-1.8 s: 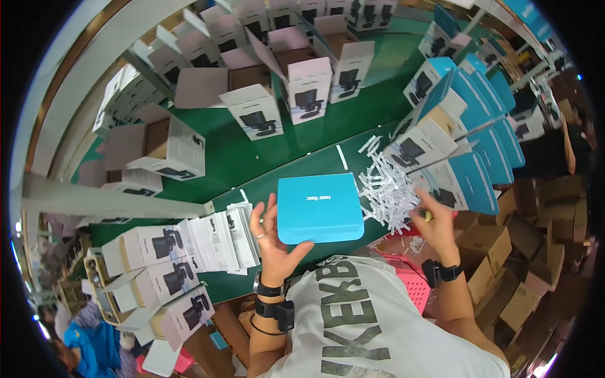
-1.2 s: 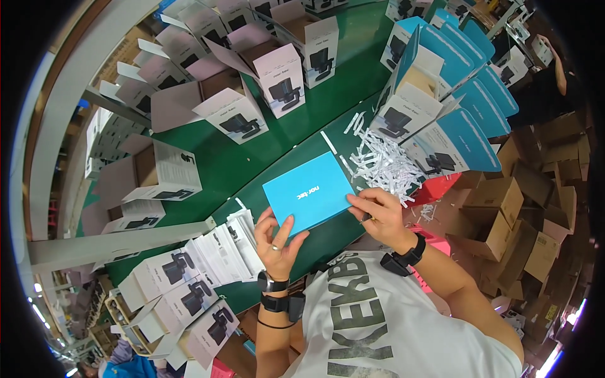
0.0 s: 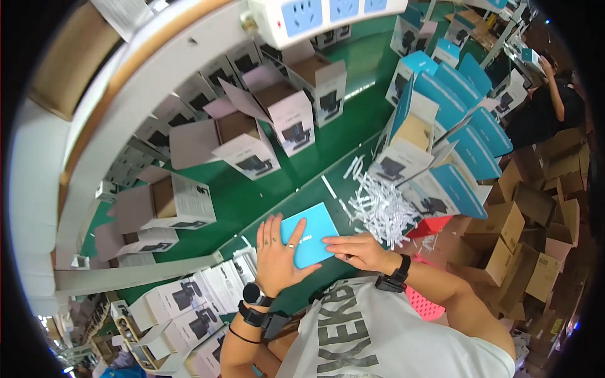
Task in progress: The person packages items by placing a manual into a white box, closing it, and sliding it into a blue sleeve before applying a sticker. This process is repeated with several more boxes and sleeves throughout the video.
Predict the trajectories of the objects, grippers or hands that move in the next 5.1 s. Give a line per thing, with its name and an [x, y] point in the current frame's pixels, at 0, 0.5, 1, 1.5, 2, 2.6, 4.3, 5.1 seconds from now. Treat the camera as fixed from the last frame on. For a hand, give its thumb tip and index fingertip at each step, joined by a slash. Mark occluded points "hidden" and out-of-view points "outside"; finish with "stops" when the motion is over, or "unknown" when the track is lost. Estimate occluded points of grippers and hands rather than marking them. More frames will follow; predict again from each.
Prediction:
white product box with blue lid: [308, 236] [202, 196] [208, 201] stops
white product box with blue lid: [288, 115] [289, 109] [317, 154] [307, 249] [307, 249] [304, 237] [302, 239] [297, 240]
yellow utility knife: hidden hidden hidden [343, 286] [367, 293] [349, 237] [312, 236] [278, 262]
left hand: [315, 261]/[301, 219] [227, 184]/[202, 173] [202, 286]/[193, 277] [211, 299]/[208, 300] [279, 298]/[202, 288] [331, 270]/[304, 239] [335, 272]/[325, 251] [331, 278]/[324, 264]
right hand: [338, 252]/[330, 246] [303, 103]/[296, 90] [313, 173]/[317, 168] [315, 274]/[309, 269] [352, 288]/[342, 298] [334, 240]/[337, 220] [315, 237]/[312, 228] [277, 265]/[271, 257]

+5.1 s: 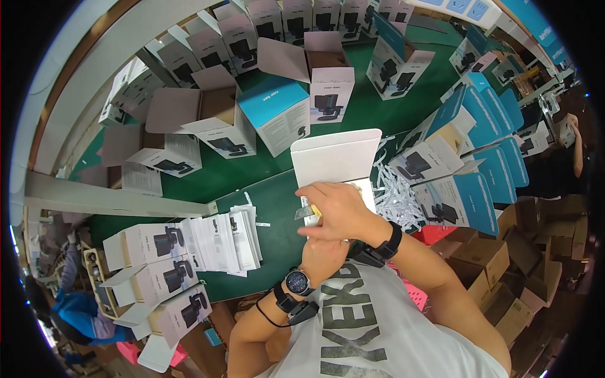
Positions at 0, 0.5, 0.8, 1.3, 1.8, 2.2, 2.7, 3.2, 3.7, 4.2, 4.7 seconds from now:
white product box with blue lid: [336, 194] [335, 196] [332, 200] [324, 205] [311, 219] [316, 228] [319, 224] [316, 227] [310, 218] [309, 212] [305, 208]
yellow utility knife: [310, 211] [329, 199] [395, 194] [384, 210] [328, 217] [282, 222] [306, 231] [365, 273] [357, 261] [350, 253] [343, 244]
left hand: [349, 244]/[346, 228] [344, 242]/[347, 217] [338, 241]/[342, 213] [335, 246]/[334, 222] [317, 250]/[309, 231] [314, 251]/[304, 228] [314, 254]/[302, 226] [293, 260]/[290, 225] [295, 255]/[289, 239] [328, 251]/[331, 216] [302, 243]/[301, 195]
right hand: [307, 215]/[306, 204] [329, 205]/[326, 191] [377, 199]/[377, 179] [362, 219]/[358, 205] [333, 234]/[318, 221] [292, 222]/[279, 217] [300, 243]/[292, 236] [351, 274]/[349, 247] [347, 253]/[346, 239] [339, 254]/[333, 241] [334, 241]/[329, 229]

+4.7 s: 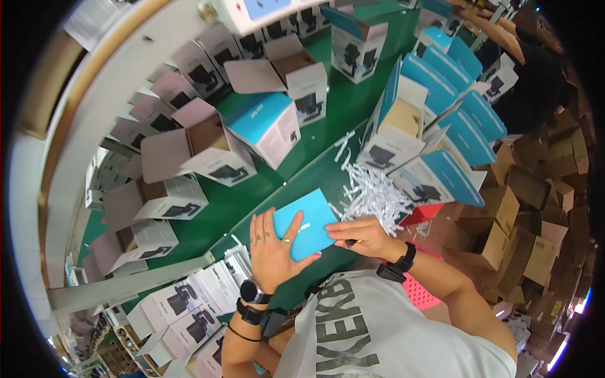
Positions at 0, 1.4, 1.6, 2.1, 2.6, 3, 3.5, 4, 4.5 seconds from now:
white product box with blue lid: [304, 225] [201, 202] stops
white product box with blue lid: [302, 85] [281, 237] [290, 242] stops
yellow utility knife: [348, 243] [285, 274] [337, 279] [370, 260] [336, 216] [341, 211] [339, 213] [363, 197] [272, 245]
left hand: [312, 255]/[297, 212] [214, 309]/[208, 308] [218, 308]/[217, 312] [268, 289]/[199, 273] [321, 274]/[284, 248] [326, 264]/[305, 235] [328, 265]/[306, 238] [329, 265]/[308, 240] [327, 271]/[320, 252]
right hand: [339, 244]/[331, 234] [284, 274]/[279, 268] [317, 290]/[316, 289] [354, 253]/[351, 263] [325, 216]/[321, 210] [330, 217]/[328, 208] [328, 216]/[330, 210] [345, 205]/[346, 194] [278, 244]/[276, 238]

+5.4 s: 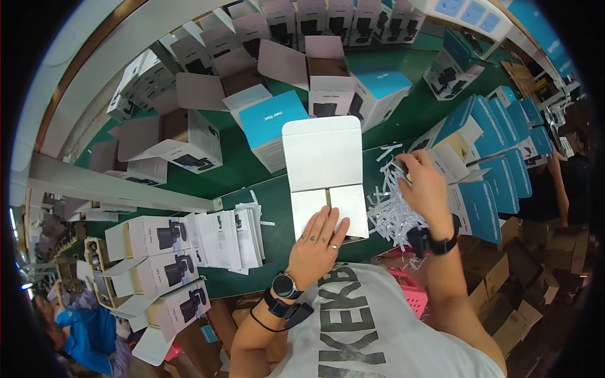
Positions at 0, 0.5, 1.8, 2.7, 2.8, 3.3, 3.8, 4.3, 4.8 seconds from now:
white product box with blue lid: [327, 206] [330, 216] [327, 220] [328, 209] [330, 208] [329, 210] [267, 165] [251, 135] [255, 132]
white product box with blue lid: [330, 83] [330, 83] [330, 83] [330, 83] [330, 83] [330, 83] [388, 88] [371, 86] [373, 145]
yellow utility knife: [402, 167] [387, 247] [426, 215] [391, 235] [387, 236] [372, 244] hidden hidden hidden
left hand: [338, 243]/[346, 220] [334, 255]/[332, 231] [323, 250]/[300, 222] [344, 251]/[351, 218] [346, 249]/[355, 214] [344, 243]/[351, 203] [264, 190]/[257, 134] [264, 148]/[242, 114] [211, 240]/[197, 228]
right hand: [388, 179]/[389, 165] [376, 247]/[375, 246] [406, 221]/[412, 190] [361, 249]/[359, 237] [358, 251]/[357, 239] [362, 241]/[363, 234] [383, 93]/[382, 75] [385, 91]/[381, 87] [393, 141]/[392, 133]

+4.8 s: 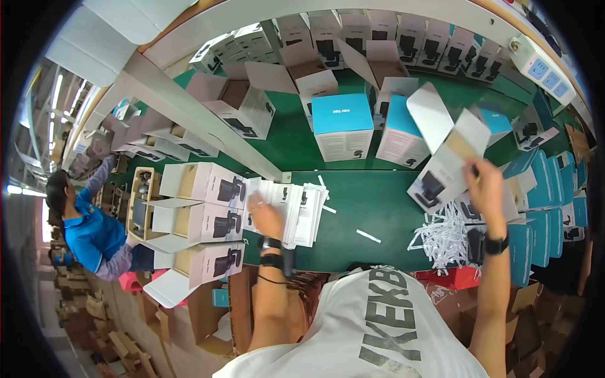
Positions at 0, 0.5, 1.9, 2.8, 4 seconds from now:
white product box with blue lid: [449, 165] [410, 202] [397, 203] [400, 202] [393, 202]
yellow utility knife: hidden [419, 279] [443, 216] [434, 213] [368, 196]
left hand: [270, 206]/[261, 192] [267, 202]/[260, 188] [403, 246]/[409, 208] [404, 247]/[407, 212] [384, 253]/[391, 238]
right hand: [465, 167]/[466, 160] [403, 261]/[399, 255] [434, 213]/[437, 206] [421, 218]/[428, 203] [366, 202]/[370, 194]

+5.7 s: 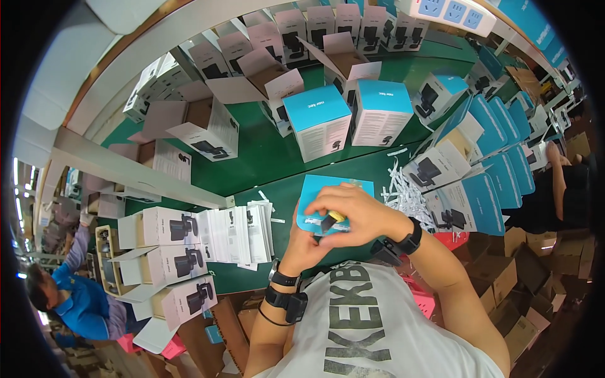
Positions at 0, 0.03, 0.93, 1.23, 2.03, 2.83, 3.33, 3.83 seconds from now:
white product box with blue lid: [319, 122] [319, 122] [319, 122] [319, 122] [319, 122] [319, 122] [376, 106] [378, 109]
white product box with blue lid: [336, 203] [335, 203] [330, 205] [329, 209] [326, 207] [232, 146] stops
open white product box: [279, 93] [279, 93] [279, 93] [279, 93] [279, 93] [279, 93] [279, 93] [306, 96]
yellow utility knife: [332, 219] [329, 220] [372, 238] [365, 250] hidden [392, 268] [405, 267] [401, 268]
left hand: [337, 239]/[329, 211] [337, 239]/[329, 212] [310, 237]/[305, 221] [312, 244]/[311, 219] [337, 241]/[346, 199] [268, 126]/[252, 101] [351, 99]/[344, 103] [284, 89]/[281, 83]
right hand: [323, 231]/[320, 223] [324, 231]/[320, 223] [357, 235]/[363, 220] [359, 242]/[360, 226] [350, 237]/[347, 227] [398, 247]/[388, 246] [408, 252]/[399, 252] [399, 248]/[391, 250]

